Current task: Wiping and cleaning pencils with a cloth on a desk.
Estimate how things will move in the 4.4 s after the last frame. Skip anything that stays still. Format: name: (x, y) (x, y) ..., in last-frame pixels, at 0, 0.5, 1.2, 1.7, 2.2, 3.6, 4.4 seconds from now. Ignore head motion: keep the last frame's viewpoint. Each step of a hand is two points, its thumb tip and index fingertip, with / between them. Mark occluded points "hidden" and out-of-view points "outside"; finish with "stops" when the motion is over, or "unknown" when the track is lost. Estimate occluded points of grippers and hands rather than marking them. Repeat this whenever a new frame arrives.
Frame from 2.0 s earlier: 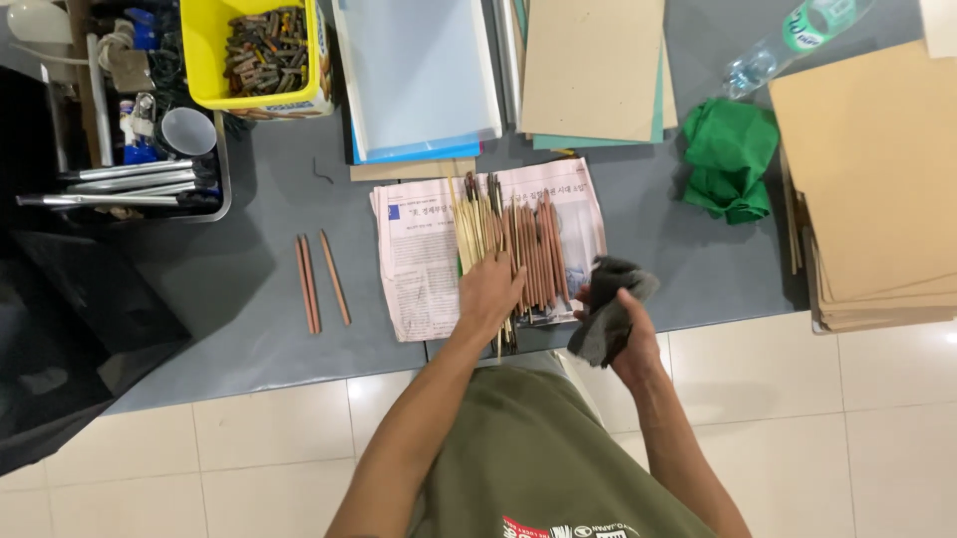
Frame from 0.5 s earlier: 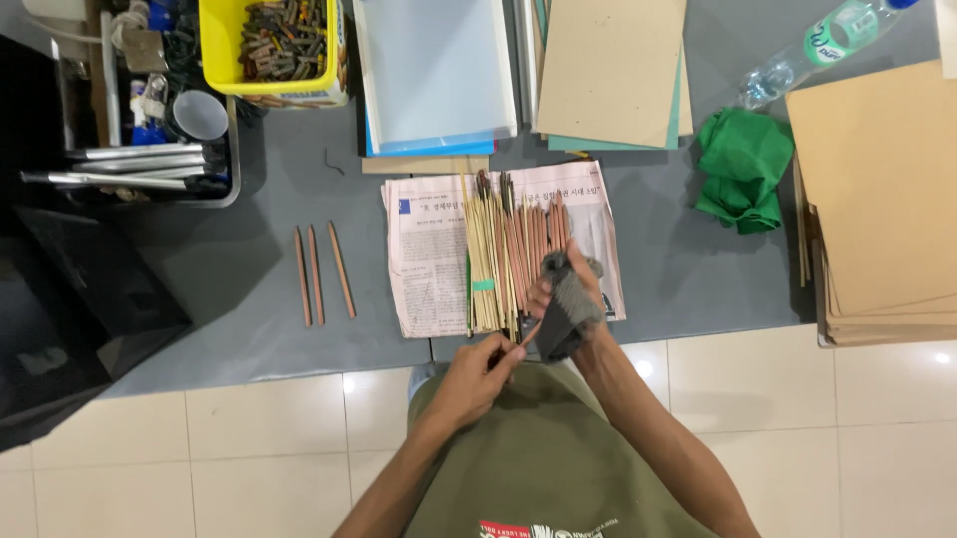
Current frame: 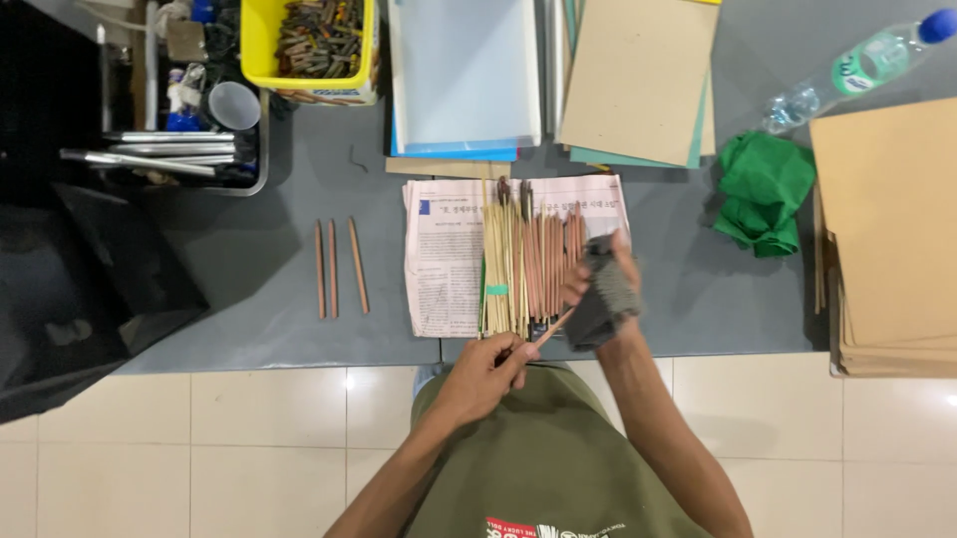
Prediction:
dark gray cloth: (603, 294) (616, 292) (596, 323) (559, 361) (549, 354) (586, 384) (632, 358)
brown wooden pencil: (320, 269) (320, 269) (320, 269) (320, 269) (320, 269) (334, 255) (354, 264)
brown wooden pencil: (333, 269) (333, 269) (333, 269) (333, 269) (333, 269) (340, 255) (359, 264)
brown wooden pencil: (558, 324) (568, 325) (569, 355) (529, 301) (523, 297) (356, 274) (368, 266)
left hand: (530, 347)/(527, 360) (542, 350)/(535, 362) (565, 394)/(529, 365) (519, 308)/(515, 287) (524, 298)/(520, 295) (358, 257)/(331, 248) (529, 273)/(515, 250)
right hand: (620, 237)/(587, 260) (644, 232)/(607, 252) (581, 255)/(576, 296) (517, 322)/(515, 317) (514, 326)/(504, 302) (573, 333)/(575, 345) (667, 319)/(634, 319)

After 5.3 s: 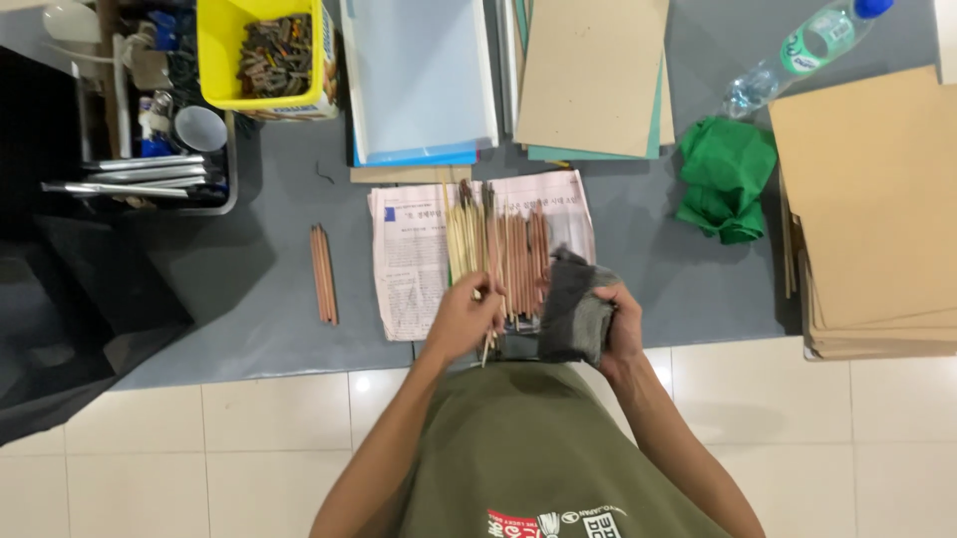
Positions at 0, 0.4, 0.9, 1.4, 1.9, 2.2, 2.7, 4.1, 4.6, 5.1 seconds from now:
dark gray cloth: (574, 308) (512, 314) (539, 295) (530, 299) (501, 298) (539, 275) (618, 270) hidden hidden (537, 511)
brown wooden pencil: (495, 276) (516, 295) (502, 340) (492, 334) (475, 326) (494, 311) (329, 276) (364, 250) (364, 250) (342, 277)
brown wooden pencil: hidden hidden hidden hidden hidden hidden hidden (494, 244) (401, 223) (338, 255)
left hand: (496, 294)/(498, 296) (495, 322)/(490, 326) (470, 352)/(481, 372) (484, 356)/(467, 355) (469, 339)/(461, 354) (468, 342)/(457, 349) (337, 293)/(334, 303) (493, 252)/(490, 255) (407, 221)/(398, 223) (356, 264)/(346, 267)
right hand: (603, 288)/(566, 265) (507, 321)/(497, 294) (559, 240)/(525, 267) (555, 249)/(529, 263) (504, 244)/(489, 263) (563, 221)/(538, 222) (654, 232)/(609, 233) unknown

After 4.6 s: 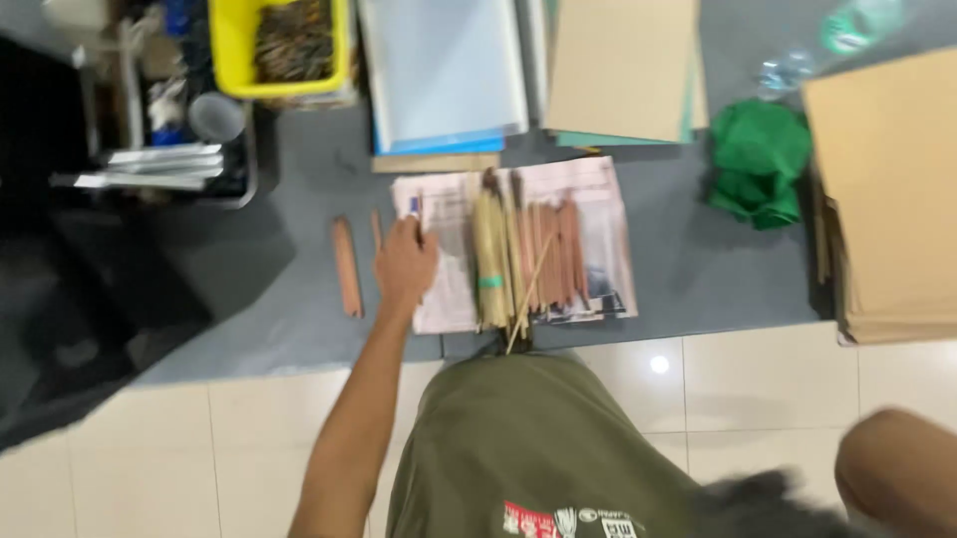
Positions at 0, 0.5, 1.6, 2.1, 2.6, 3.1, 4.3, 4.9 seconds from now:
dark gray cloth: hidden (579, 525) (485, 341) (497, 330) (495, 323) (470, 324) (591, 319) (717, 283)
brown wooden pencil: (378, 251) (359, 285) hidden hidden hidden hidden hidden hidden
brown wooden pencil: (419, 227) (351, 262) (494, 337) (509, 333) (515, 329) (509, 316) (374, 272) (403, 268)
left hand: (426, 225)/(415, 227) (371, 271)/(360, 274) (502, 327)/(503, 354) (505, 349)/(493, 356) (507, 343)/(501, 350) (504, 328)/(498, 347) (388, 301)/(378, 310) (420, 300)/(413, 314)

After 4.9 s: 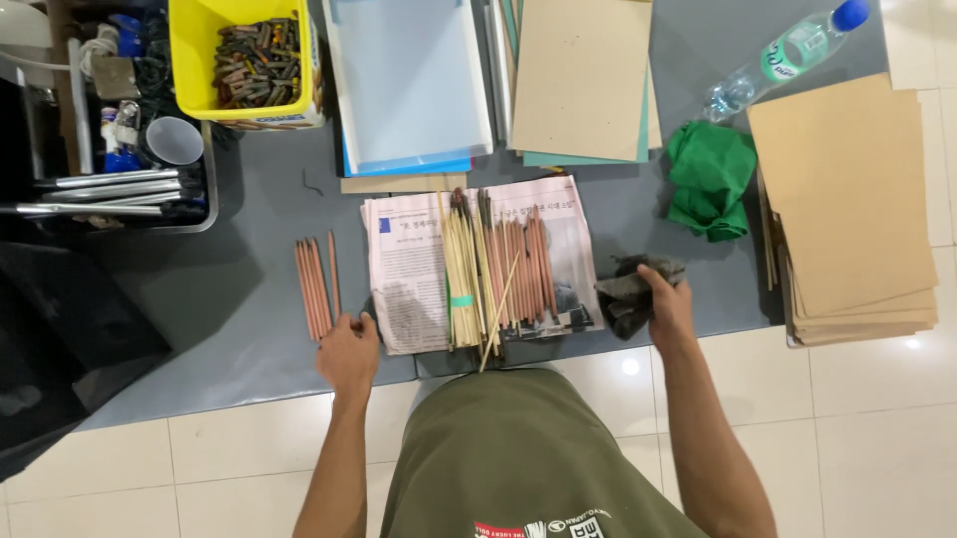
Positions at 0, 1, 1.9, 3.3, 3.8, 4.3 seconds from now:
dark gray cloth: (634, 294) (669, 212) stops
green cloth: (709, 179) (744, 200) (585, 292) (601, 296) (617, 294) (628, 311)
left hand: (365, 315)/(359, 329) (463, 287)/(447, 269) (569, 257)/(568, 245) (594, 298)/(578, 247) (614, 304)/(600, 260) (589, 312)/(614, 290)
right hand: (644, 266)/(647, 261) (796, 177)/(791, 173) (630, 306)/(607, 254) (645, 253)/(640, 222) (647, 278)/(632, 245) (664, 285)/(650, 279)

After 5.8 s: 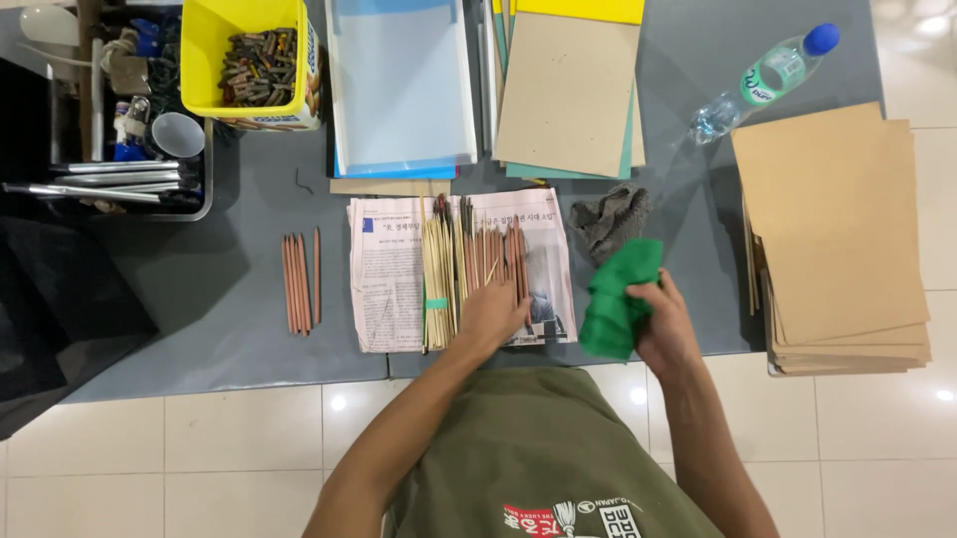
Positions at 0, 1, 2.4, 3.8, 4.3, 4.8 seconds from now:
green cloth: (619, 299) (542, 321) (585, 240) (553, 225) (590, 286) (616, 315)
brown wooden pencil: (522, 284) (540, 298) (522, 315) (328, 308) (292, 287) hidden
left hand: (527, 300)/(511, 299) (508, 330)/(507, 333) (488, 343)/(488, 374) (308, 336)/(323, 337) (303, 310)/(290, 319) (454, 279)/(450, 284)
right hand: (633, 284)/(632, 266) (572, 353)/(545, 282) (587, 236)/(562, 242) (560, 222)/(546, 213) (616, 279)/(595, 265) (642, 311)/(607, 288)

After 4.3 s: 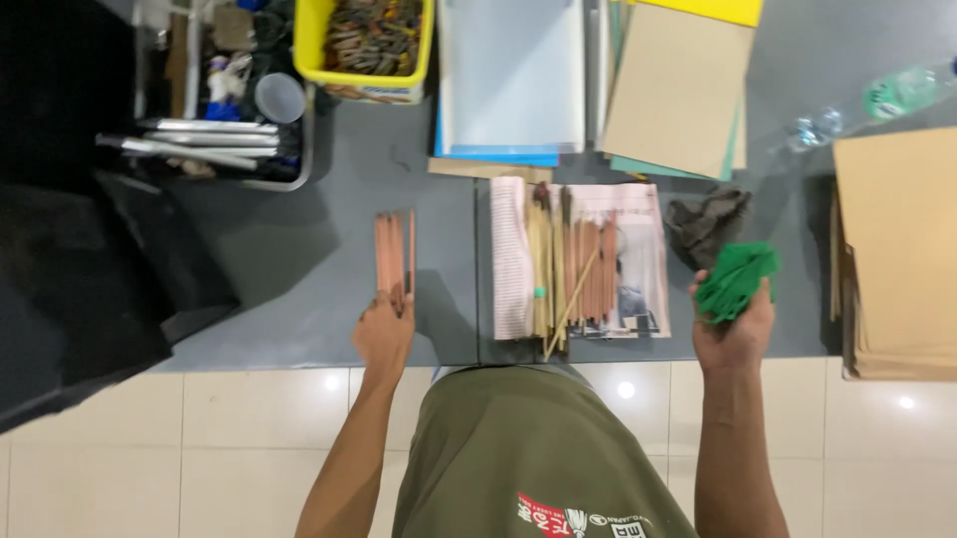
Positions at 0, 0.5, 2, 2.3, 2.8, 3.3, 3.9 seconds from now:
green cloth: (736, 281) (768, 312) (630, 270) (631, 236) (576, 261) (576, 271) (544, 303)
brown wooden pencil: hidden (562, 253) (612, 297) (596, 298) (590, 247) (595, 244) (582, 242)
left hand: (411, 296)/(394, 304) (566, 267)/(558, 272) (593, 346)/(581, 339) (556, 344)/(564, 349) (542, 336)/(552, 352) (542, 335)/(554, 355) (534, 332)/(546, 355)
right hand: (771, 275)/(742, 259) (801, 309)/(755, 284) (652, 243)/(622, 243) (652, 214)/(622, 225) (595, 232)/(565, 238) (589, 240)/(559, 245) (557, 269)/(531, 275)

